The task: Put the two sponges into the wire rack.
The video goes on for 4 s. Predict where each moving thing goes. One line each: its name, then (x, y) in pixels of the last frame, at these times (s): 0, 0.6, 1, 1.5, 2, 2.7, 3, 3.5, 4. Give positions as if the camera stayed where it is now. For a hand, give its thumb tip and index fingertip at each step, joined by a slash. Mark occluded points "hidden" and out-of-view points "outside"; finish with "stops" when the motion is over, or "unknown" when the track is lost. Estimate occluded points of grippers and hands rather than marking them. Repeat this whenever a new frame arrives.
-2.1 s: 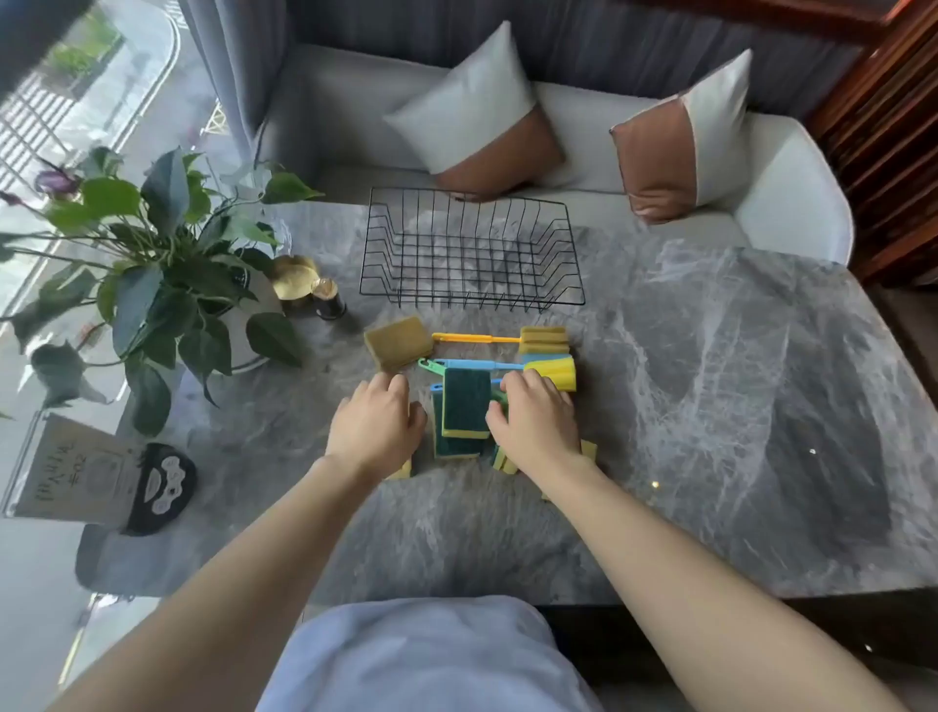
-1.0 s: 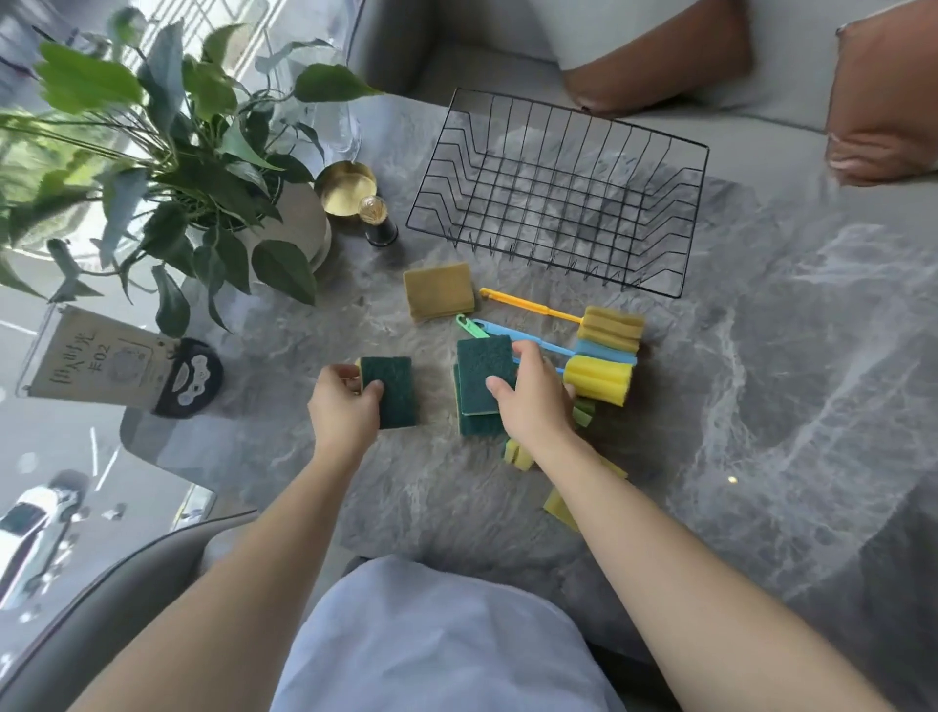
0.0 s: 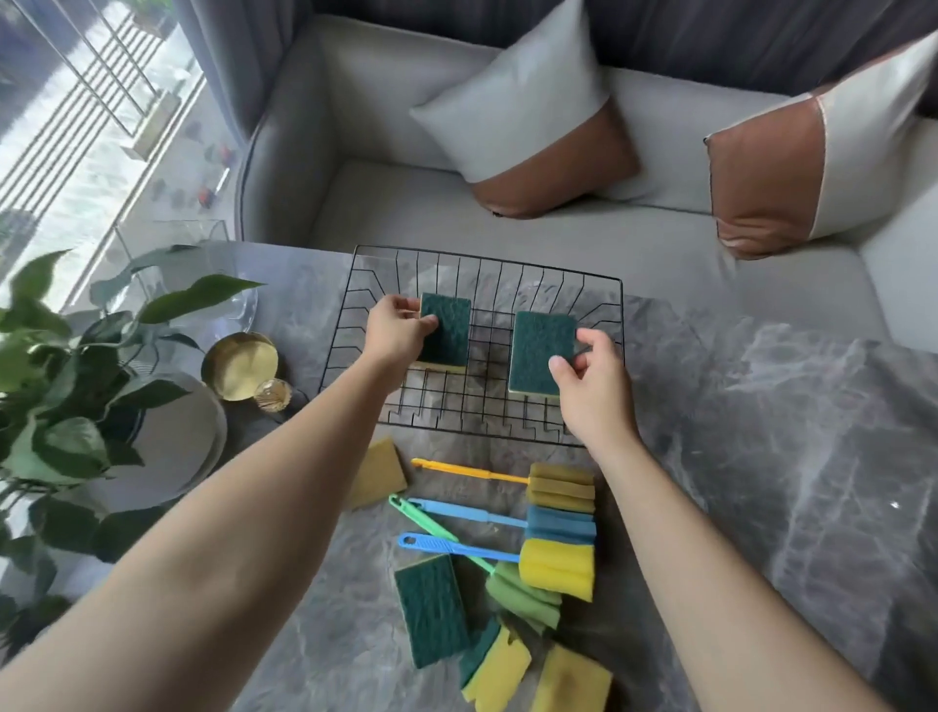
green and yellow sponge: (444, 332) (406, 315) stops
green and yellow sponge: (541, 354) (494, 332) (469, 325) (459, 322) (452, 317) stops
green and yellow sponge: (432, 609) (432, 609) (432, 609) (432, 609) (432, 609) (436, 593) (432, 597) (429, 558) (521, 343)
green and yellow sponge: (495, 665) (495, 665) (495, 665) (495, 665) (495, 665) (500, 664) (509, 687) (539, 643) (608, 381)
left hand: (433, 320)/(419, 308) (396, 336)/(361, 297) (388, 364)/(340, 322) (389, 366)/(342, 323) (388, 371)/(338, 325) (440, 617)/(401, 615) (428, 613)/(403, 606) (416, 569)/(400, 553) (514, 335)/(495, 326)
right hand: (557, 356)/(575, 332) (504, 331)/(520, 318) (481, 325)/(497, 312) (470, 320)/(485, 307) (480, 324)/(496, 315) (490, 657)/(519, 649) (514, 684)/(538, 653) (551, 637)/(558, 625) (628, 374)/(641, 366)

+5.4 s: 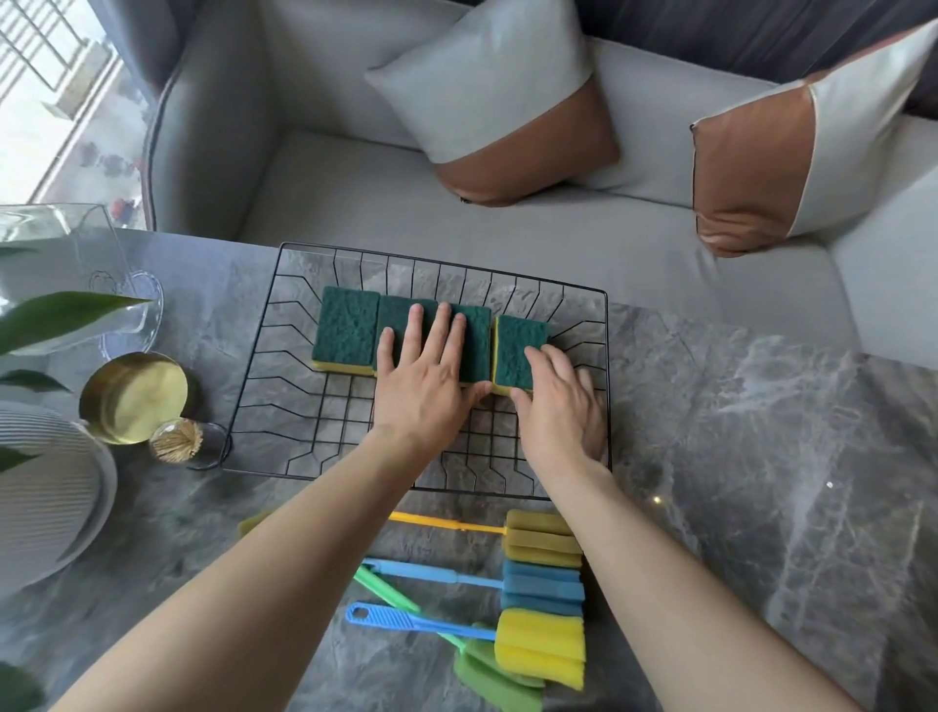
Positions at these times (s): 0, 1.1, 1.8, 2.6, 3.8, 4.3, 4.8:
green and yellow sponge: (466, 342) (460, 361) stops
green and yellow sponge: (255, 523) (295, 548) (287, 631) (294, 667) (348, 303) (343, 310) (334, 310)
green and yellow sponge: hidden outside outside outside (411, 315) (402, 318) (402, 319)
left hand: (491, 375)/(454, 313) (262, 585)/(230, 542) (291, 667)/(257, 628) (280, 667)/(259, 661) (327, 293)/(319, 299) (305, 307)/(306, 293) (321, 415)/(319, 386)
right hand: (517, 391)/(532, 346) outside outside outside (434, 295)/(445, 319) (426, 301)/(430, 325) (464, 385)/(467, 378)

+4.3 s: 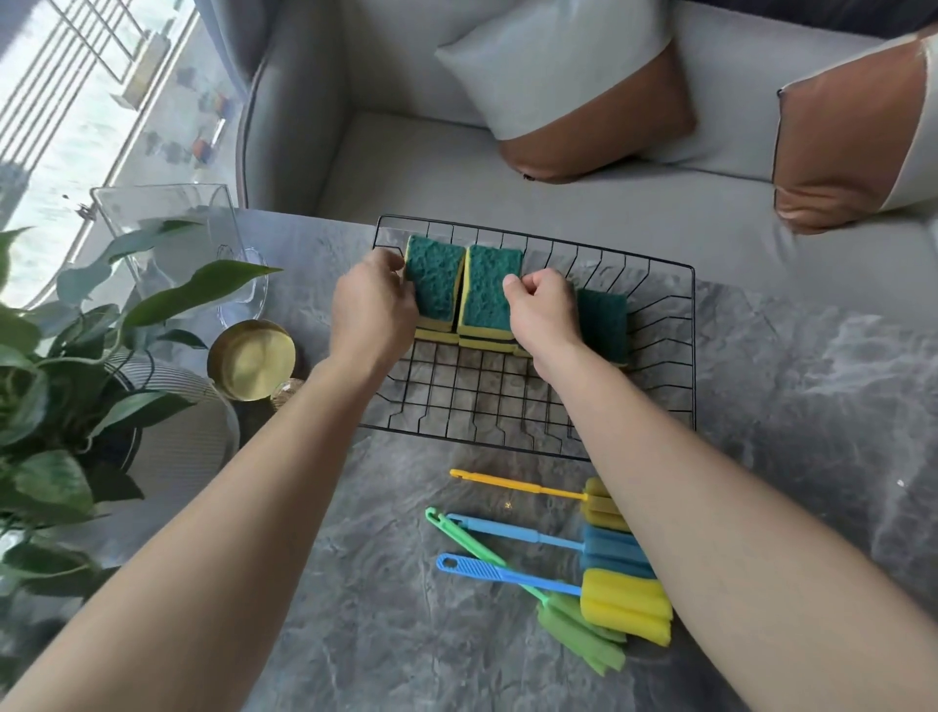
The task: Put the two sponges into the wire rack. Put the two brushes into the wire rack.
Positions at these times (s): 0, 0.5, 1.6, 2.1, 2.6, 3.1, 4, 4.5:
yellow sponge brush with blue handle: (591, 595) (591, 595) (643, 593) (674, 524) (584, 386) (580, 388) (590, 374) (606, 377)
green sponge brush: (554, 611) (554, 611) (562, 617) (547, 609) (533, 560) (544, 454) (566, 415) (573, 418)
left hand: (402, 279)/(401, 266) (429, 377)/(424, 351) (582, 688)/(596, 619) (582, 644)/(586, 592) (567, 588)/(574, 538) (574, 469)/(581, 421) (597, 429)/(601, 391) (611, 432)/(589, 398)
right hand: (513, 274)/(517, 298) (558, 354)/(558, 348) (673, 640)/(683, 587) (710, 573)/(720, 522) (613, 415)/(616, 379) (604, 402)/(616, 377) (608, 385)/(613, 367) (607, 388)/(609, 372)

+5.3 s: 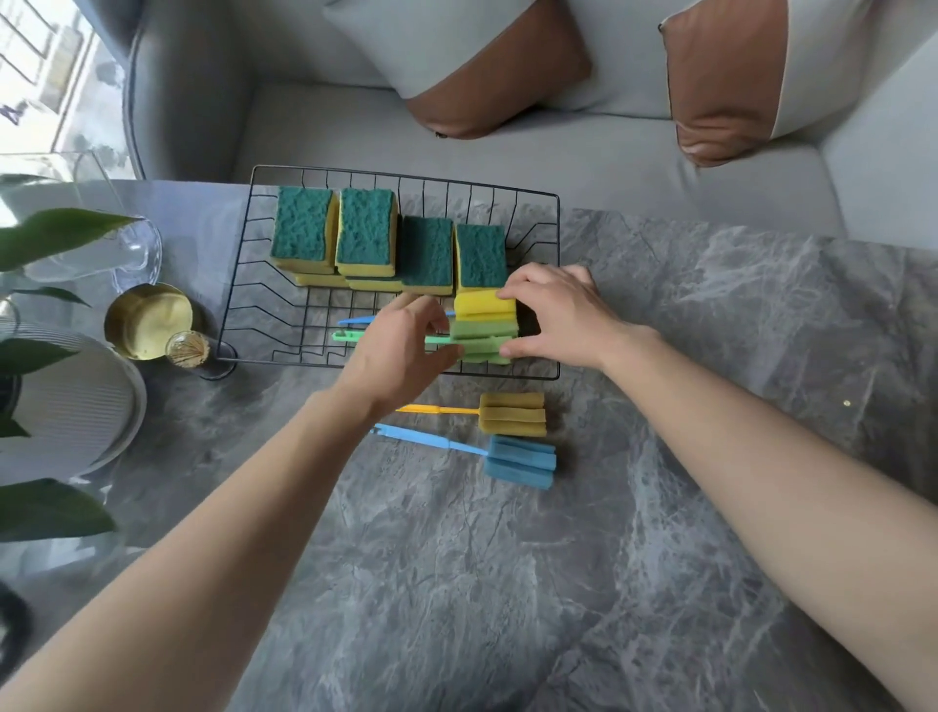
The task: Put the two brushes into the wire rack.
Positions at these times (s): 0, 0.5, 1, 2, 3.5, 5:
blue sponge brush: (494, 455) (502, 460) (478, 469) (400, 484) (473, 341) (467, 343)
tan sponge brush with orange handle: (487, 413) (487, 413) (484, 414) (488, 437) (474, 300) (461, 295)
left hand: (458, 350)/(439, 334) (514, 492)/(515, 449) (474, 489)/(496, 455) (410, 471)/(424, 451) (490, 340)/(482, 287) (482, 339)/(459, 258)
right hand: (499, 354)/(498, 295) (549, 424)/(557, 407) (515, 437)/(521, 396) (522, 438)/(523, 419) (513, 330)/(504, 282) (509, 329)/(510, 261)

